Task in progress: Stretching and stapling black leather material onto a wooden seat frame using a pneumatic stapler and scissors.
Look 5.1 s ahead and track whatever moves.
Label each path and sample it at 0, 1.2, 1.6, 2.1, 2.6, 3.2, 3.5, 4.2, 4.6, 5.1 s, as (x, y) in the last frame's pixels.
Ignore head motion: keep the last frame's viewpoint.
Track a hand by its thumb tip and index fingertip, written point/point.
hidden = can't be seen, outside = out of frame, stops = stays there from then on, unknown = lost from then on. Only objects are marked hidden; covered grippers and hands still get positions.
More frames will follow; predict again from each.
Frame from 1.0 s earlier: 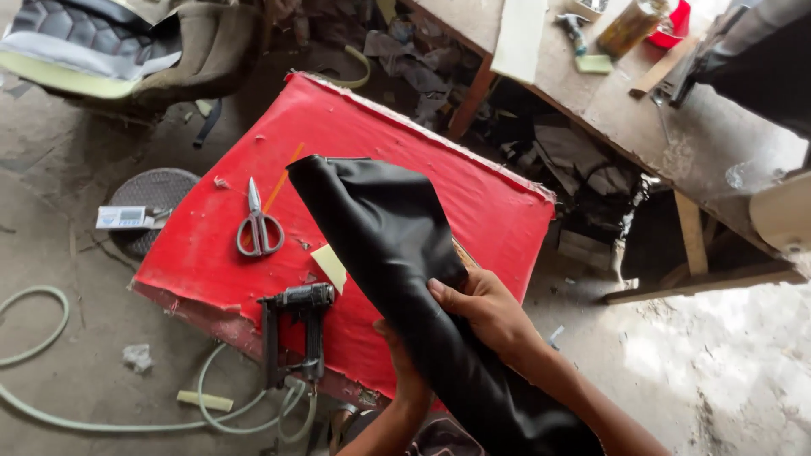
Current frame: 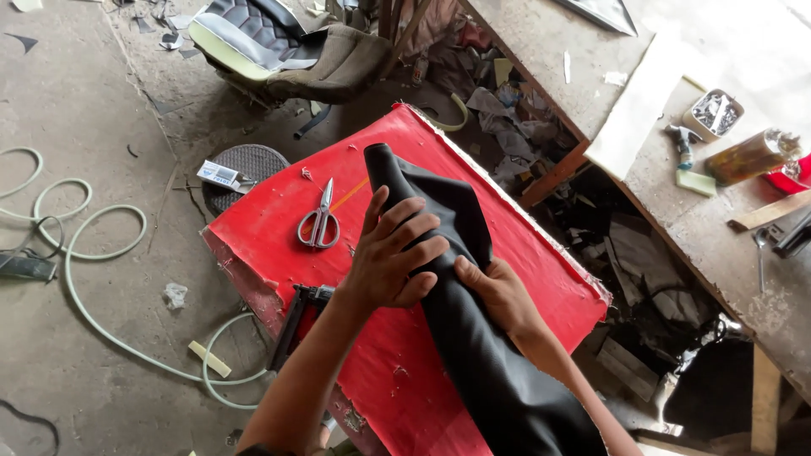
wooden seat frame with black leather cover: (475, 317) (507, 359) (503, 341) (498, 351) (500, 347) (497, 349) (499, 346) (498, 352) (510, 353) (526, 354)
black pneumatic stapler: (300, 317) (300, 317) (300, 317) (301, 332) (295, 397) (373, 382) (355, 385) (318, 332) (322, 323) (322, 323)
left hand: (437, 281)/(446, 242) (386, 306)/(431, 284) (389, 339)/(401, 334) (320, 367)/(297, 335) (274, 437)/(269, 432) (333, 428)/(334, 428) (317, 433)/(320, 416) (319, 360)/(319, 329) (375, 330)/(386, 323) (425, 271)/(423, 266)
right hand: (449, 255)/(453, 284) (432, 278)/(439, 298) (388, 339)/(402, 343) (375, 375)/(393, 379) (367, 362)/(385, 371) (362, 361)/(378, 371) (367, 354)/(379, 362) (368, 342)/(385, 351) (405, 412)/(439, 400) (496, 454)/(518, 428)

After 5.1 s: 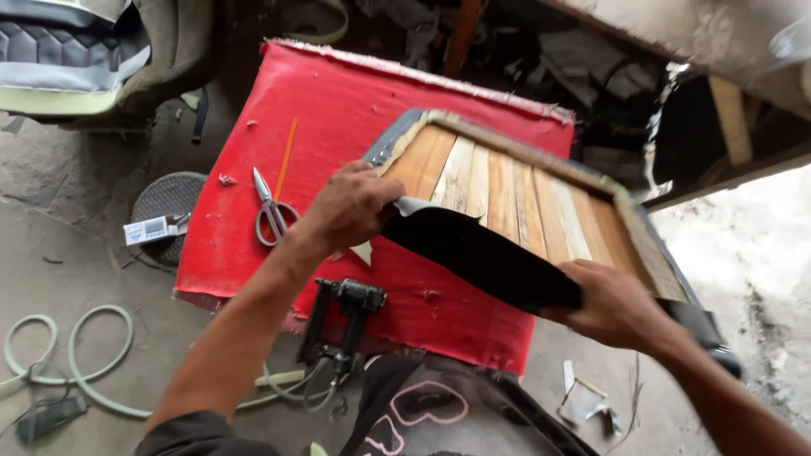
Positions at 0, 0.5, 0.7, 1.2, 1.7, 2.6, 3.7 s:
wooden seat frame with black leather cover: (526, 222) (566, 262) (548, 248) (540, 220) (513, 205) (497, 242) (540, 224)
black pneumatic stapler: (342, 319) (342, 319) (342, 319) (342, 319) (342, 319) (342, 319) (354, 287)
left hand: (396, 206)/(391, 201) (424, 165)/(428, 175) (406, 154)/(413, 152) (444, 140)/(426, 108) (313, 43)/(309, 43) (342, 257)/(381, 249) (357, 317)/(356, 320)
right hand: (543, 315)/(550, 284) (472, 209)/(487, 178) (423, 181)/(462, 204) (439, 143)/(470, 178) (459, 137)/(467, 147) (385, 249)/(396, 248) (403, 247)/(412, 251)

